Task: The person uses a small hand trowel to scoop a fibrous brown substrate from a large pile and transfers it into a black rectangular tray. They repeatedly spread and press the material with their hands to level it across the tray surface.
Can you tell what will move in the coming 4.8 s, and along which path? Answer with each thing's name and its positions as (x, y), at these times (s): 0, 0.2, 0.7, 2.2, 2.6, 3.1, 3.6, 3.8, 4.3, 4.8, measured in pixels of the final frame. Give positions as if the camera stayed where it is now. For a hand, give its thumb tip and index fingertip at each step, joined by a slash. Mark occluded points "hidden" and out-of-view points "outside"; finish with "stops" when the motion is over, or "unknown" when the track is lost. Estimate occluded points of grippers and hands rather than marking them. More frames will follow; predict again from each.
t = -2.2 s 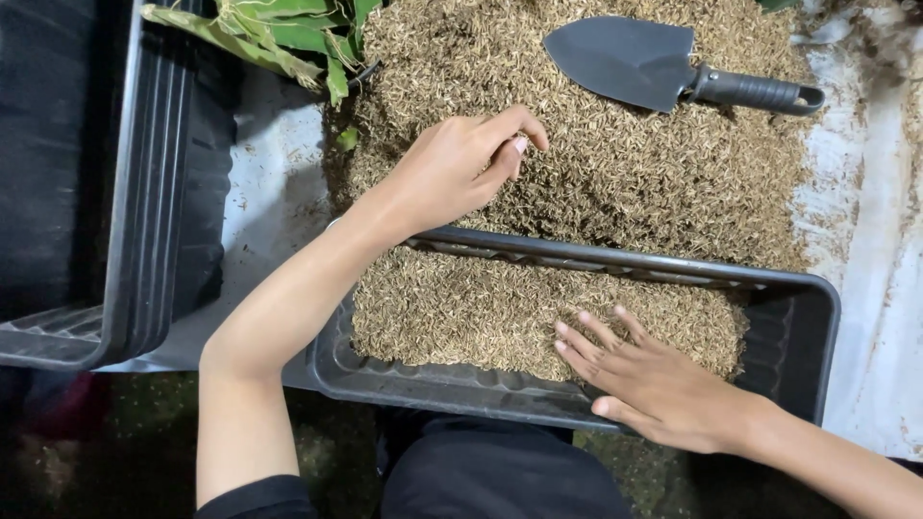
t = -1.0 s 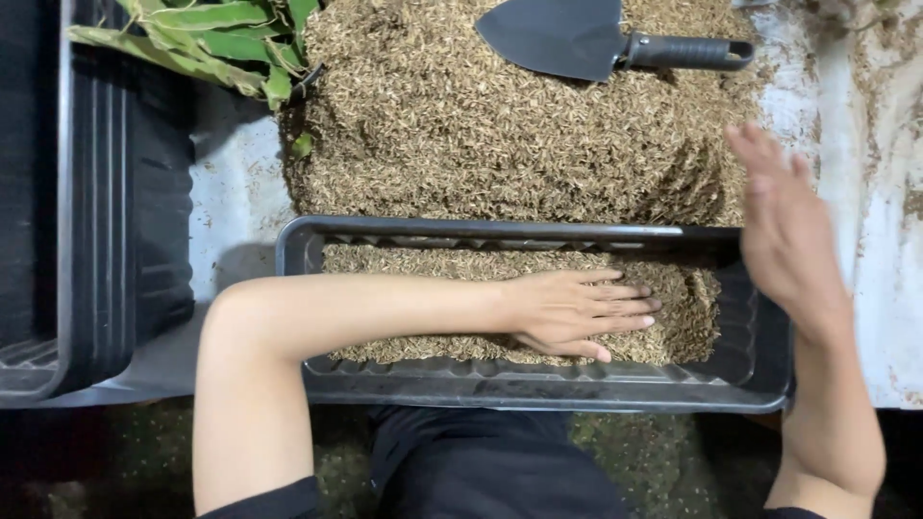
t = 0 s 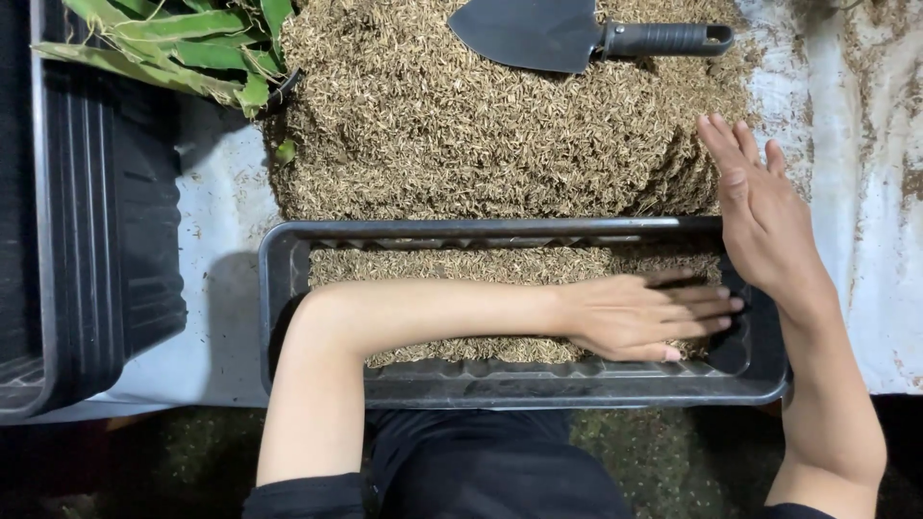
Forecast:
left hand: (676, 360)/(725, 316) (662, 376)/(715, 350) (679, 367)/(730, 339) (580, 370)/(632, 341) (624, 332)/(666, 285) (671, 322)/(714, 278) (670, 367)/(724, 344) (667, 365)/(717, 348) (605, 361)/(659, 337) (565, 326)/(611, 293)

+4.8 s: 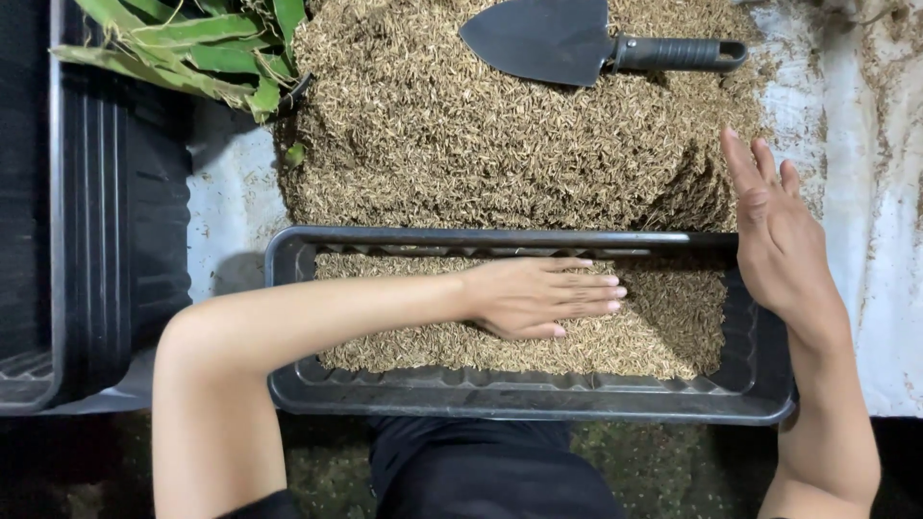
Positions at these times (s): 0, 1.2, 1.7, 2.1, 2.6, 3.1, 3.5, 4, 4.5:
left hand: (568, 338)/(616, 307) (526, 189)/(546, 192) (502, 158)/(525, 153) (500, 155)/(525, 147) (491, 147)/(520, 140) (487, 150)/(516, 142) (486, 149)/(516, 144) (492, 161)/(517, 156) (491, 155)/(517, 153)
right hand: (747, 190)/(724, 130) (552, 324)/(514, 300) (446, 373)/(415, 302) (433, 370)/(389, 337) (374, 359)/(341, 315) (350, 373)/(314, 326) (355, 380)/(310, 363) (386, 350)/(339, 318) (424, 372)/(375, 338)

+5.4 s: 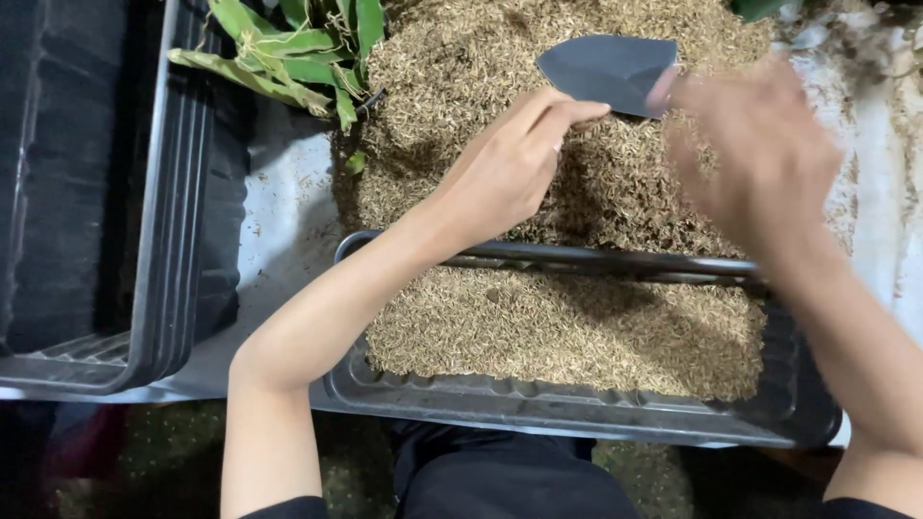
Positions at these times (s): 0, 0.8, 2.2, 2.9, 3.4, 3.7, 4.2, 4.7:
dark gray hand trowel: (668, 84) outside (814, 140) (836, 141) (631, 273) (527, 295) (709, 252) (910, 148)
left hand: (544, 145)/(596, 111) (542, 128)/(578, 81) (524, 125)/(552, 90) (565, 122)/(598, 83) (544, 122)/(576, 88) (551, 123)/(577, 95) (561, 142)/(591, 117) (569, 157)/(594, 140)
right hand: (665, 142)/(657, 126) outside (830, 162)/(841, 160) (853, 164)/(866, 164) (666, 287)/(649, 256) (560, 299)/(554, 269) (776, 267)/(775, 240) (921, 169)/outside

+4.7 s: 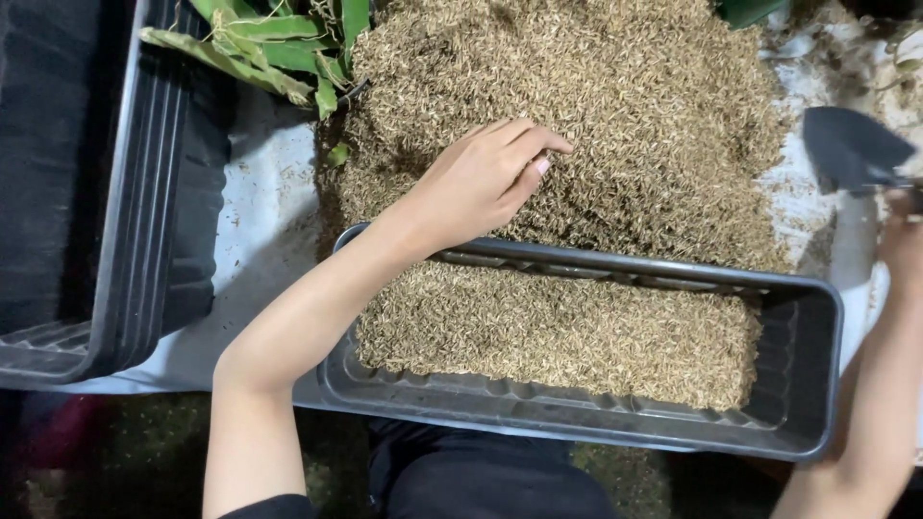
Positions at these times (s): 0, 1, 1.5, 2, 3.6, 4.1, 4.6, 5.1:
dark gray hand trowel: (883, 166) (803, 134) (832, 131) (828, 166) (899, 269) (756, 188) (797, 159) (818, 163)
left hand: (539, 165)/(565, 148) (532, 169)/(561, 150) (532, 167)/(557, 150) (535, 166)/(557, 149) (515, 268)/(510, 264) (514, 263)/(512, 265) (521, 261)/(559, 254) (527, 260)/(566, 254)
right hand: (892, 187)/(906, 184) (808, 160)/(819, 158) (824, 145)/(861, 129) (811, 182)/(825, 162) (908, 293)/(916, 276) (744, 189)/(749, 187) (803, 181)/(823, 207) (821, 177)/(839, 183)

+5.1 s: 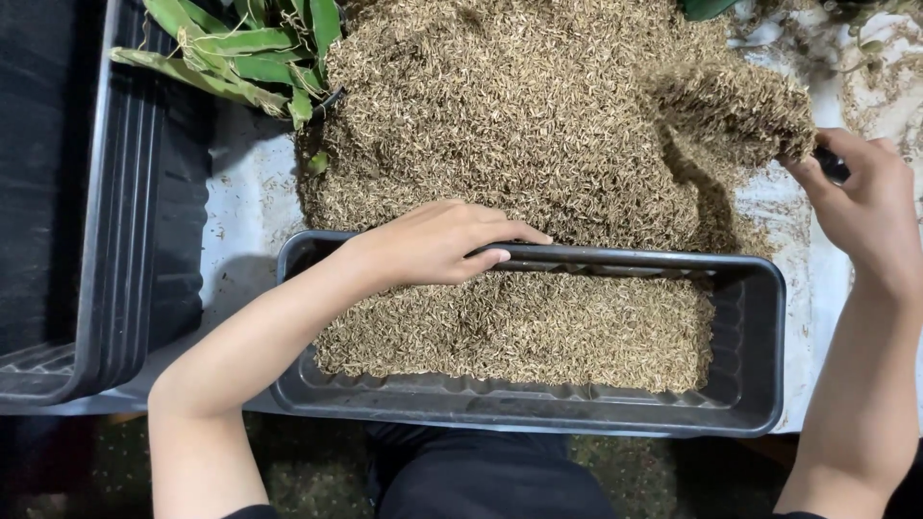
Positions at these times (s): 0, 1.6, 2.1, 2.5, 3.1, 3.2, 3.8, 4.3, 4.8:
dark gray hand trowel: (786, 141) (857, 198) (735, 166) stops
left hand: (509, 251)/(547, 243) (507, 243)/(543, 225) (516, 199)/(547, 183) (496, 193)/(522, 175) (489, 187)/(512, 179) (488, 189)/(511, 179) (488, 190)/(509, 185) (487, 186)/(508, 184) (496, 193)/(521, 181)
right hand: (793, 155)/(810, 160) (878, 222)/(881, 222) (807, 167)/(803, 140) (584, 343)/(489, 333) (379, 372)/(349, 315) (374, 380)/(346, 318) (373, 425)/(340, 377) (435, 424)/(395, 366) (475, 415)/(429, 351)

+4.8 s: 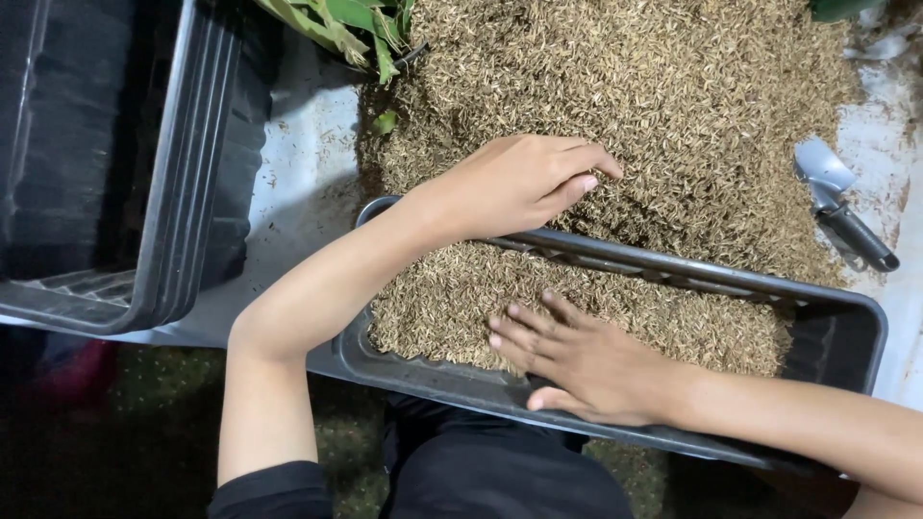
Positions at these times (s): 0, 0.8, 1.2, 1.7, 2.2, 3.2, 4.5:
left hand: (594, 184)/(620, 175) (588, 183)/(617, 174) (589, 184)/(618, 174) (592, 191)/(615, 179) (657, 322)/(684, 340) (764, 439)/(801, 386) (766, 411)/(806, 348)
right hand: (524, 410)/(487, 338) (550, 375)/(529, 293) (574, 411)/(548, 333) (619, 380)/(593, 311) outside/(831, 213) (871, 228)/(819, 164) (915, 232)/(860, 156)

